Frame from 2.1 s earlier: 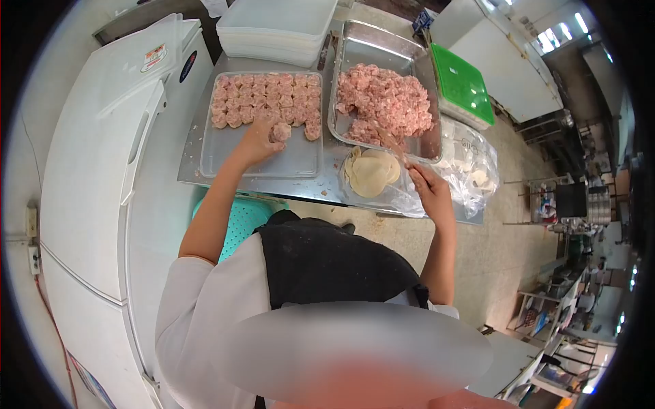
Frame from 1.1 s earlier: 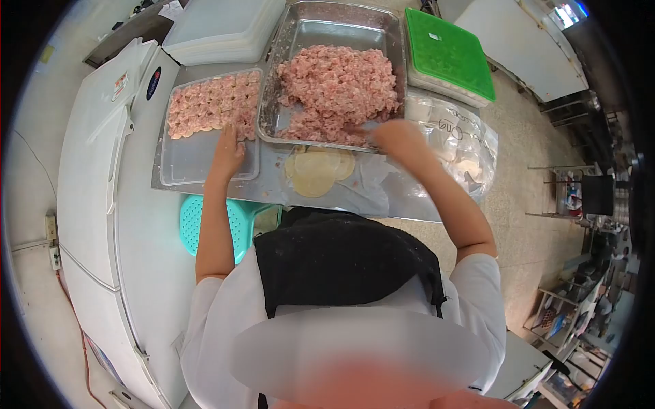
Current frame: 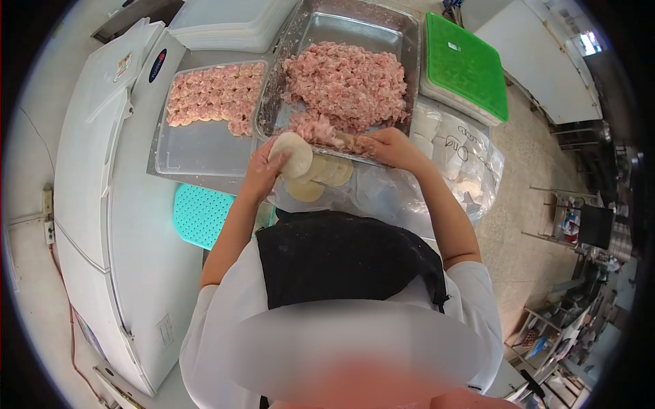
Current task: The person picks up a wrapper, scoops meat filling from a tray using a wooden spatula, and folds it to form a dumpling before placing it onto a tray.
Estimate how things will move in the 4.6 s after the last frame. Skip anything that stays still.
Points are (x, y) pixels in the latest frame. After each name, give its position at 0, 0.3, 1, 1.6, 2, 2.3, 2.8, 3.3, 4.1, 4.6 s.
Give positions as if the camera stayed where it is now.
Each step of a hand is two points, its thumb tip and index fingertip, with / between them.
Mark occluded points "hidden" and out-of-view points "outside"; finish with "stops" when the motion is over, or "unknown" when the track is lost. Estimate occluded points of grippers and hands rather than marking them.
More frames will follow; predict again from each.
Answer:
wooden spatula: (353, 142) (345, 108) (349, 147) (365, 108) (378, 122) (375, 100) (352, 135) (277, 125) (326, 146) (347, 152)
round dumpling wrapper: (292, 154) (286, 107) (267, 102) (312, 101) (340, 111) (320, 104) (319, 123) (232, 122) (222, 127) (220, 129)
left hand: (287, 150)/(290, 139) (271, 95)/(286, 91) (231, 87)/(265, 82) (278, 85)/(312, 76) (354, 117)/(363, 88) (336, 112)/(331, 95) (335, 143)/(345, 108) (248, 134)/(242, 103) (228, 134)/(215, 109) (264, 162)/(263, 144)
right hand: (360, 141)/(362, 146) (358, 113)/(349, 126) (362, 147)/(370, 155) (396, 129)/(396, 120) (413, 144)/(404, 132) (408, 121)/(406, 105) (386, 154)/(379, 139) (310, 152)/(313, 133) (340, 184)/(344, 175) (370, 164)/(378, 165)

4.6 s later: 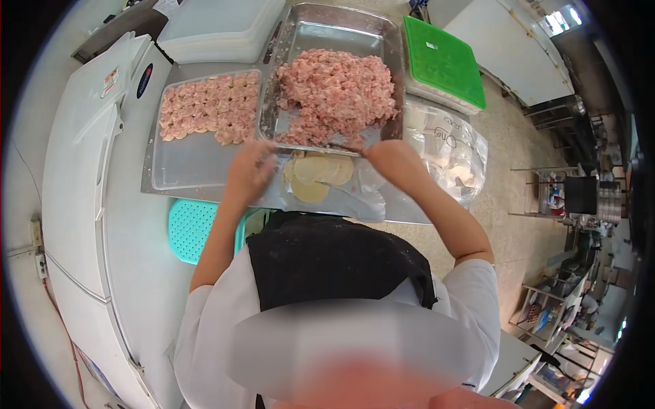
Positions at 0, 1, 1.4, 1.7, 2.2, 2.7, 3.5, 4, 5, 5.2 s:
wooden spatula: (350, 149) (353, 133) (320, 142) (317, 124) (330, 140) (317, 144) (326, 107) (391, 113) (376, 120) (362, 117)
round dumpling wrapper: hidden (258, 136) (240, 139) (235, 124) (238, 130) (237, 136) (292, 97) (327, 87) (331, 115) (305, 119)
left hand: (273, 165)/(270, 148) (246, 134)/(249, 123) (231, 133)/(233, 125) (225, 120)/(228, 110) (226, 128)/(227, 119) (225, 134)/(226, 124) (258, 77)/(294, 73) (335, 88)/(328, 69) (352, 125)/(349, 101) (323, 137)/(317, 114)
right hand: (373, 158)/(379, 158) (368, 132)/(375, 138) (329, 143)/(337, 145) (337, 126)/(345, 131) (338, 140)/(345, 143) (325, 145)/(334, 147) (357, 130)/(355, 117) (402, 119)/(394, 119) (407, 135)/(400, 127) (390, 135)/(388, 125)

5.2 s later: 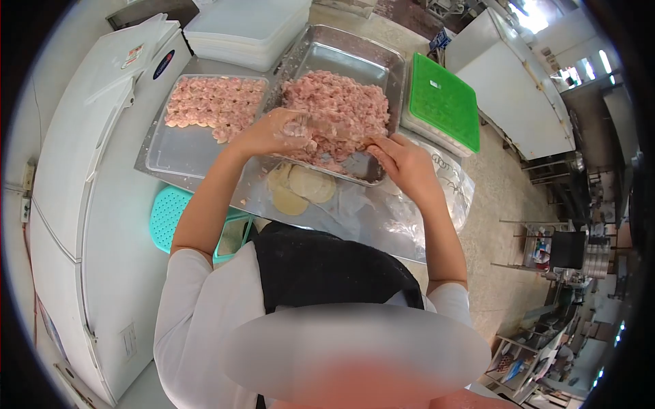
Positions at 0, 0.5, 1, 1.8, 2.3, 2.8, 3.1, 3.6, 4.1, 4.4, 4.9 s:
wooden spatula: (346, 136) (235, 129) (305, 161) (347, 164) (347, 155) (337, 162) (338, 146) (347, 133) (336, 127) (358, 131) (371, 131)
round dumpling wrapper: (295, 130) (210, 120) (199, 136) (211, 133) stops
round dumpling wrapper: hidden hidden hidden hidden (308, 183) (301, 182) (294, 163) (284, 146) (304, 115) (314, 120) (335, 119)
left hand: (307, 149)/(307, 127) (217, 140)/(219, 110) (201, 145)/(196, 122) (281, 181)/(283, 167) (304, 187)/(304, 181) (298, 190)/(300, 183) (287, 161)/(289, 160) (278, 133)/(289, 135) (267, 94)/(302, 94) (281, 90)/(312, 94) (346, 127)/(352, 93)
right hand: (369, 157)/(370, 147) (266, 154)/(268, 139) (314, 190)/(318, 183) (366, 169)/(368, 172) (360, 159)/(366, 164) (351, 165)/(361, 169) (351, 152)/(349, 158) (353, 141)/(345, 151) (359, 146)/(358, 139) (384, 151)/(383, 140) (397, 151)/(388, 144)

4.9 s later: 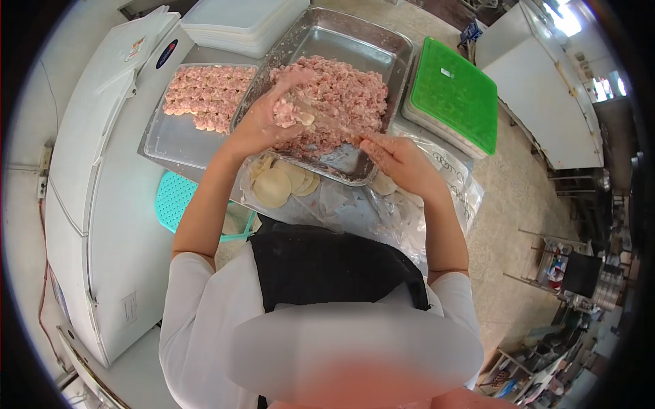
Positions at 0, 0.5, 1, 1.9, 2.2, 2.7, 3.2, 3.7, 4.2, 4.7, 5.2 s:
wooden spatula: (336, 125) (320, 121) (255, 145) (262, 139) (287, 157) (340, 150) (319, 163) (310, 140) (302, 152) (321, 158) (284, 131)
round dumpling wrapper: (291, 112) (289, 109) (233, 130) (175, 125) (192, 119) stops
round dumpling wrapper: hidden hidden hidden hidden hidden hidden (273, 174) (224, 129) (214, 117) (227, 124) (208, 127)
left hand: (305, 121)/(311, 82) (304, 125)/(303, 110) (240, 150)/(248, 124) (177, 135)/(174, 115) (194, 126)/(184, 108) (237, 179)/(236, 165) (267, 175)/(269, 168) (210, 125)/(217, 116) (206, 109)/(213, 100) (225, 118)/(234, 112) (202, 121)/(206, 112)
right hand: (363, 149)/(359, 140) (348, 146)/(347, 132) (288, 165)/(289, 151) (268, 184)/(276, 171) (292, 193)/(294, 184) (350, 161)/(355, 164) (344, 170)/(347, 171) (319, 145)/(328, 148) (311, 152)/(319, 158) (334, 166)/(345, 172) (289, 135)/(296, 138)

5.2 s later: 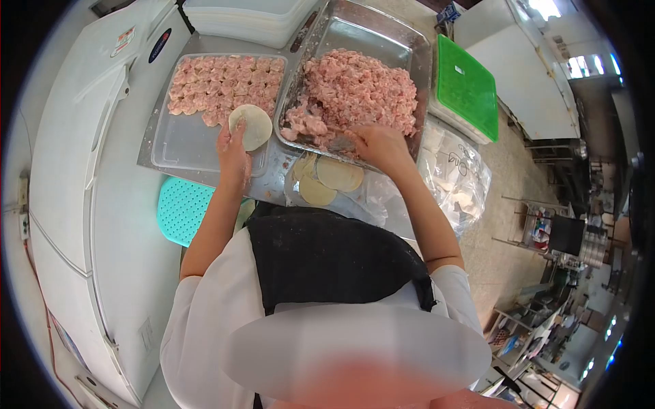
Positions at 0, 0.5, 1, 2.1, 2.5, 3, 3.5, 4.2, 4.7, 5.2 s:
wooden spatula: (342, 131) (333, 147) (366, 115) (402, 127) (401, 123) (388, 140) (284, 128) (262, 123) (328, 151) (345, 148)
round dumpling wrapper: (250, 127) (259, 124) (335, 93) (372, 116) (358, 107) (345, 119) (232, 127) (169, 124) (193, 121) (200, 118)
left hand: (243, 120)/(243, 110) (254, 118)/(255, 108) (301, 66)/(345, 74) (381, 129)/(384, 111) (369, 125)/(362, 105) (355, 137)/(356, 107) (244, 153)/(242, 109) (171, 148)/(169, 113) (198, 129)/(185, 99) (204, 128)/(191, 100)
right hand: (351, 135)/(354, 137) (348, 147)/(350, 150) (385, 138)/(383, 127) (431, 147)/(422, 132) (429, 139)/(426, 130) (427, 159)/(425, 145) (329, 162)/(328, 141) (283, 156)/(284, 137) (336, 188)/(333, 179) (364, 170)/(365, 166)

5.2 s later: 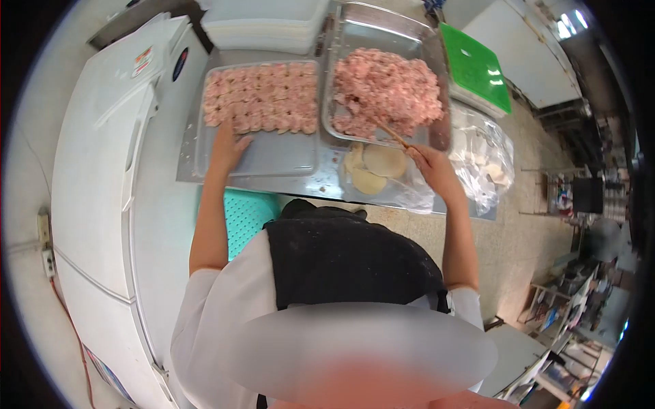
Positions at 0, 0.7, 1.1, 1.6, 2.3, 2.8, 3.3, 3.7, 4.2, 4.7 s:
wooden spatula: (393, 134) (432, 127) (436, 131) (437, 148) (438, 134) (423, 141) (405, 137) (392, 130) (398, 122) (431, 110)
round dumpling wrapper: hidden hidden hidden (392, 164) (402, 162) (352, 115) (336, 101) (328, 98) (326, 95) (391, 94)
left hand: (249, 134)/(232, 108) (355, 162)/(353, 148) (397, 167)/(397, 156) (393, 170)/(395, 161) (399, 154)/(398, 153) (342, 102)/(348, 99) (321, 90)/(324, 90) (325, 89)/(315, 87) (322, 85)/(322, 81) (364, 70)/(389, 67)
right hand: (414, 150)/(412, 148) (450, 136)/(449, 138) (451, 144)/(450, 145) (456, 154)/(457, 154) (462, 142)/(464, 145) (444, 148)/(445, 151) (419, 138)/(425, 143) (406, 133)/(410, 136) (410, 132)/(407, 132) (452, 124)/(448, 117)

